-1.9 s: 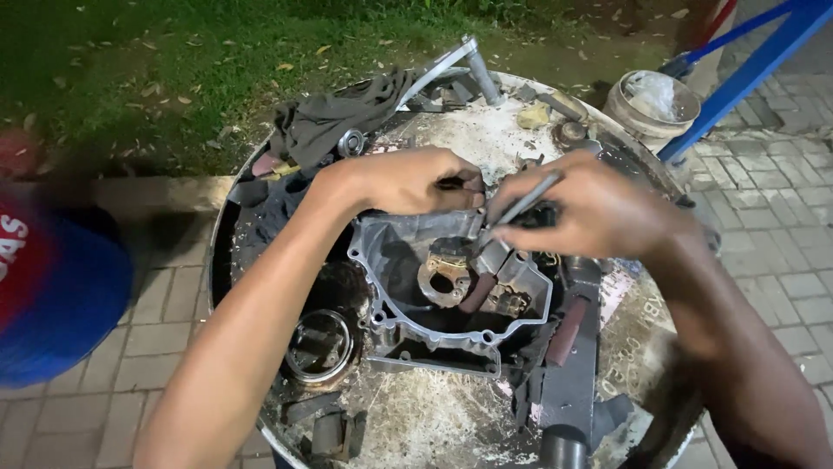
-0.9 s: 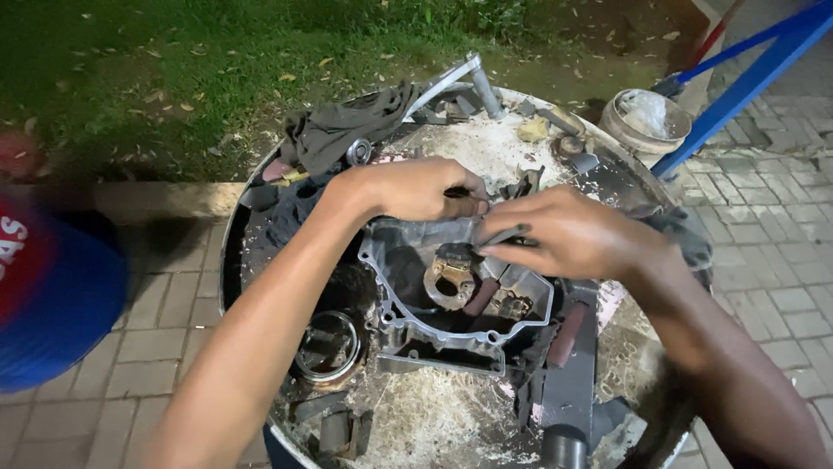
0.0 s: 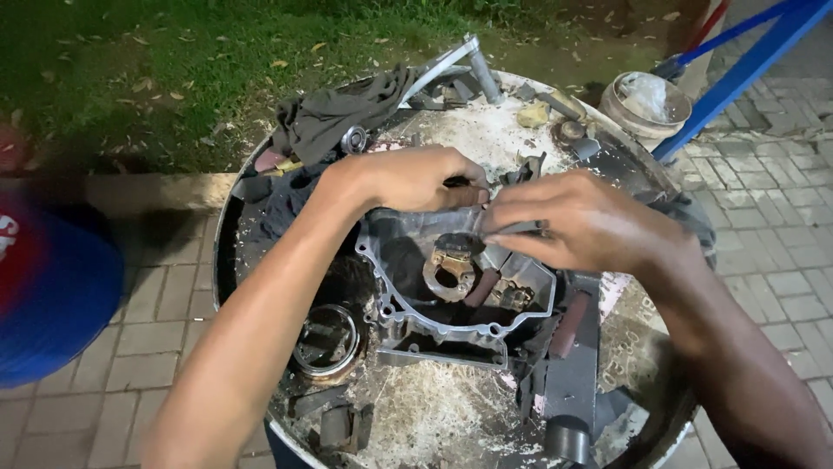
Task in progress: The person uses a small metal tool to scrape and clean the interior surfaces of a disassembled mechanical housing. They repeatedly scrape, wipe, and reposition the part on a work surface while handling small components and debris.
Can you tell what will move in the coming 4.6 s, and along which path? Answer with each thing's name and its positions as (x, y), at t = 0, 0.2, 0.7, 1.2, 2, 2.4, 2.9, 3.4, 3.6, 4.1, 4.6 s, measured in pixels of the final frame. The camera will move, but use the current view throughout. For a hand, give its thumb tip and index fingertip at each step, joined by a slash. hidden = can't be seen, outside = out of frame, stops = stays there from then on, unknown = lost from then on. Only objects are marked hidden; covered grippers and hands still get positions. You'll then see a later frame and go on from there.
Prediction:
thin metal scraping tool: (513, 228) (504, 230) (502, 229) (507, 224) (503, 238) (513, 237) (505, 246) (507, 240) (514, 236) stops
left hand: (474, 195)/(480, 200) (475, 196)/(476, 201) (474, 196)/(476, 203) (475, 196)/(477, 203) (471, 194)/(475, 201) (471, 199)/(476, 200) (471, 201)/(477, 205) (439, 207)/(480, 197) (433, 204)/(478, 189) (433, 198)/(484, 194) (432, 205)/(483, 194)
right hand: (501, 247)/(471, 234) (501, 249)/(465, 236) (500, 247)/(469, 235) (498, 241)/(470, 228) (503, 258)/(469, 246) (506, 252)/(479, 244) (503, 254)/(480, 253) (504, 253)/(482, 246) (508, 246)/(489, 235) (502, 250)/(482, 243) (503, 250)/(480, 240)

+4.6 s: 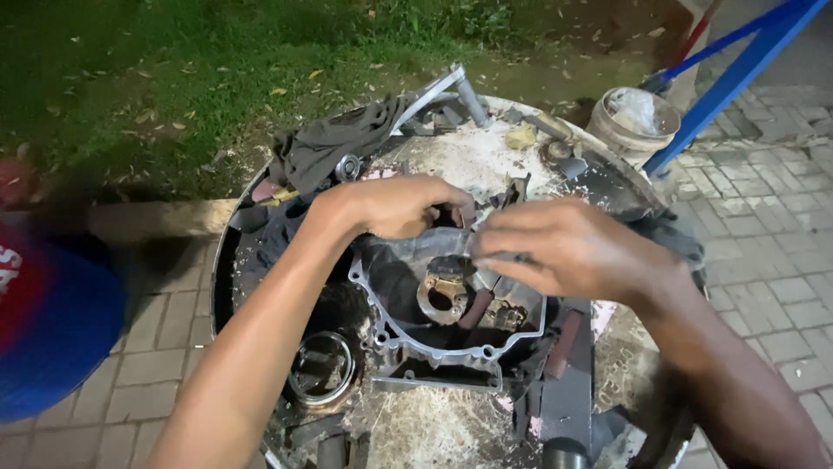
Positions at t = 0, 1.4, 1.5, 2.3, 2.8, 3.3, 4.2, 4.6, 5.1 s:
thin metal scraping tool: (501, 255) (490, 259) (489, 255) (493, 259) (491, 256) (498, 244) (517, 218) (630, 155) (606, 116)
left hand: (425, 228)/(474, 216) (424, 222)/(471, 213) (422, 222)/(473, 214) (426, 220)/(471, 211) (429, 221)/(471, 217) (428, 221)/(475, 217) (423, 224)/(467, 228) (412, 223)/(471, 205) (479, 213)/(474, 199)
right hand: (493, 271)/(470, 263) (489, 273)/(460, 265) (487, 272)/(458, 263) (492, 273)/(459, 265) (487, 272)/(452, 264) (495, 262)/(466, 250) (491, 233)/(481, 226) (601, 164)/(580, 171) (628, 76)/(597, 127)

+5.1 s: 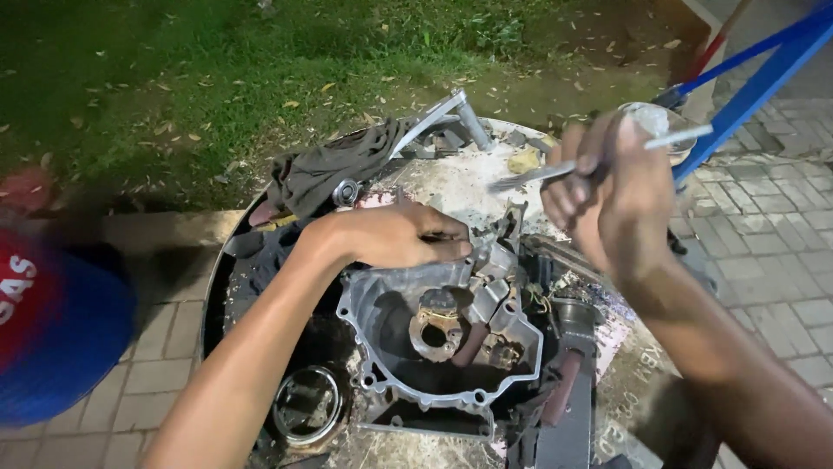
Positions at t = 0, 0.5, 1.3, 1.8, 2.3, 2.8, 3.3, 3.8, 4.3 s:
thin metal scraping tool: (599, 160) (569, 147) (567, 146) (569, 135) (562, 172) (480, 281) (493, 289) (489, 288) (493, 295)
left hand: (469, 251)/(468, 231) (458, 290)/(479, 233) (458, 292)/(470, 243) (460, 273)/(465, 247) (470, 254)/(468, 253) (455, 256)/(465, 256) (434, 258)/(467, 258) (446, 264)/(472, 256) (428, 259)/(470, 248)
right hand: (621, 120)/(589, 171) (603, 111)/(565, 150) (595, 109)/(552, 145) (609, 103)/(548, 114) (547, 194)/(537, 202) (481, 306)/(459, 294) (483, 296)/(465, 290) (475, 295)/(462, 293) (481, 291)/(464, 296)

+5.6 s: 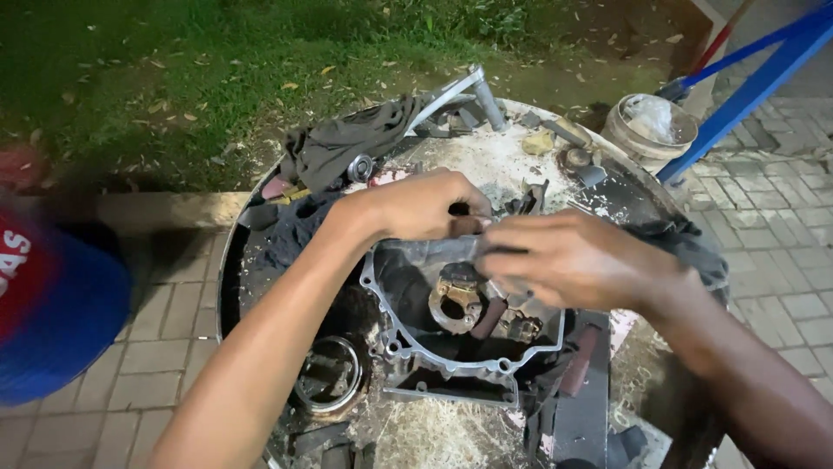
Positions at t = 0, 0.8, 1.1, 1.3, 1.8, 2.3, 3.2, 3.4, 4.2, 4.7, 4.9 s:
thin metal scraping tool: (502, 250) (521, 258) (508, 248) (527, 239) (532, 245) (521, 255) (524, 256) (498, 271) (501, 274) (500, 271) (524, 250)
left hand: (435, 226)/(488, 224) (443, 231)/(491, 224) (476, 224)/(490, 229) (478, 224)/(486, 228) (483, 226)/(493, 230) (475, 223)/(488, 224) (480, 228)/(496, 231) (474, 225)/(489, 224) (475, 232)/(489, 233) (476, 224)/(488, 227) (475, 224)/(482, 237)
right hand: (526, 269)/(495, 279) (499, 280)/(481, 268) (500, 268)/(479, 252) (502, 265)/(500, 250) (503, 270)/(494, 262) (497, 274)/(494, 267) (507, 268)/(496, 258) (499, 279)/(482, 275) (501, 283)/(480, 278) (501, 284)/(477, 276) (508, 263)/(496, 255)

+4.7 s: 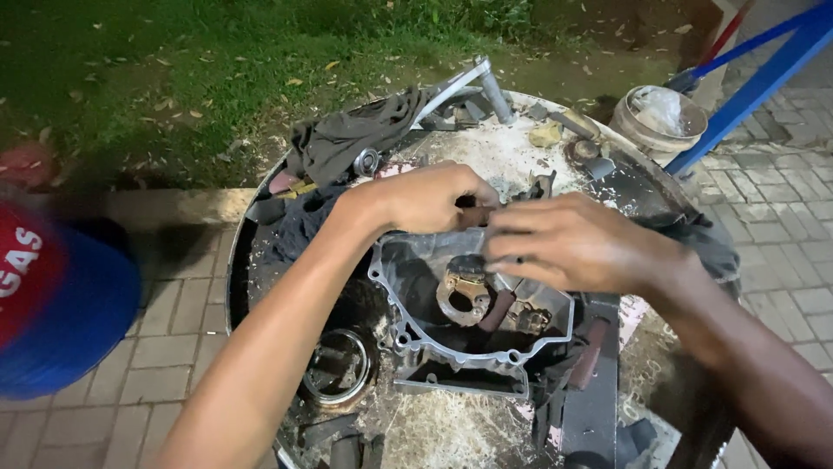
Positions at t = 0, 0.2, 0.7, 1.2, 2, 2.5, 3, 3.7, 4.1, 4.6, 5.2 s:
thin metal scraping tool: (508, 259) (532, 237) (539, 238) (527, 253) (539, 231) (531, 245) (505, 256) (548, 220) (506, 226) (525, 242) (502, 240)
left hand: (483, 212)/(494, 216) (482, 212)/(488, 225) (474, 215)/(485, 227) (484, 215)/(488, 221) (486, 210)/(482, 231) (452, 214)/(483, 214) (456, 219)/(485, 228) (463, 176)/(471, 183) (452, 213)/(463, 212) (463, 210)/(455, 210) (463, 207)/(456, 207)
right hand: (508, 272)/(484, 264) (515, 250)/(503, 243) (514, 252)/(508, 246) (506, 264)/(498, 261) (512, 245)/(512, 242) (503, 262)/(498, 259) (498, 268)/(482, 263) (503, 240)/(489, 238) (486, 245)/(479, 245) (491, 257)/(483, 263) (485, 233)/(496, 231)

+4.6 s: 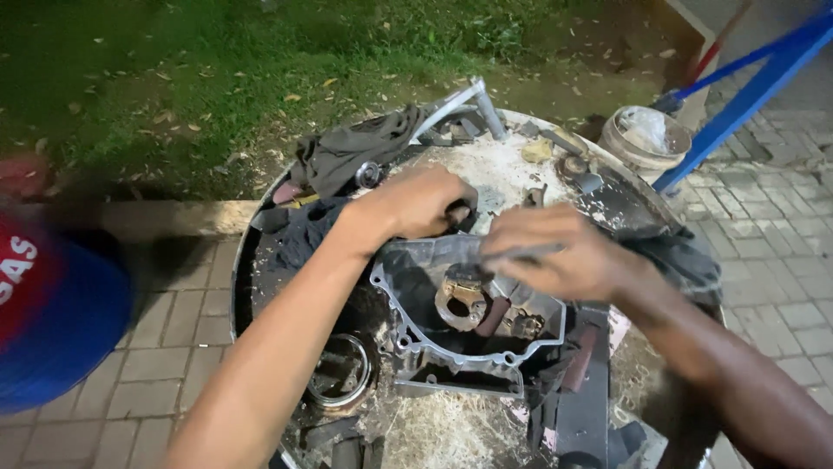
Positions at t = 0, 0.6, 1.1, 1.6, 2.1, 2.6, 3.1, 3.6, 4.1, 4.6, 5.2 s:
thin metal scraping tool: (521, 253) (499, 251) (499, 258) (508, 259) (513, 266) (494, 257) (483, 248) (481, 225) (453, 193) (489, 241) (495, 255)
right hand: (489, 266)/(482, 272) (483, 244)/(493, 242) (485, 247)/(490, 245) (480, 252)/(477, 247) (476, 266)/(476, 263) (473, 265)/(475, 266) (467, 258)/(471, 264) (466, 247)/(477, 249) (465, 222)/(464, 218) (479, 260)/(465, 253) (474, 270)/(473, 269)

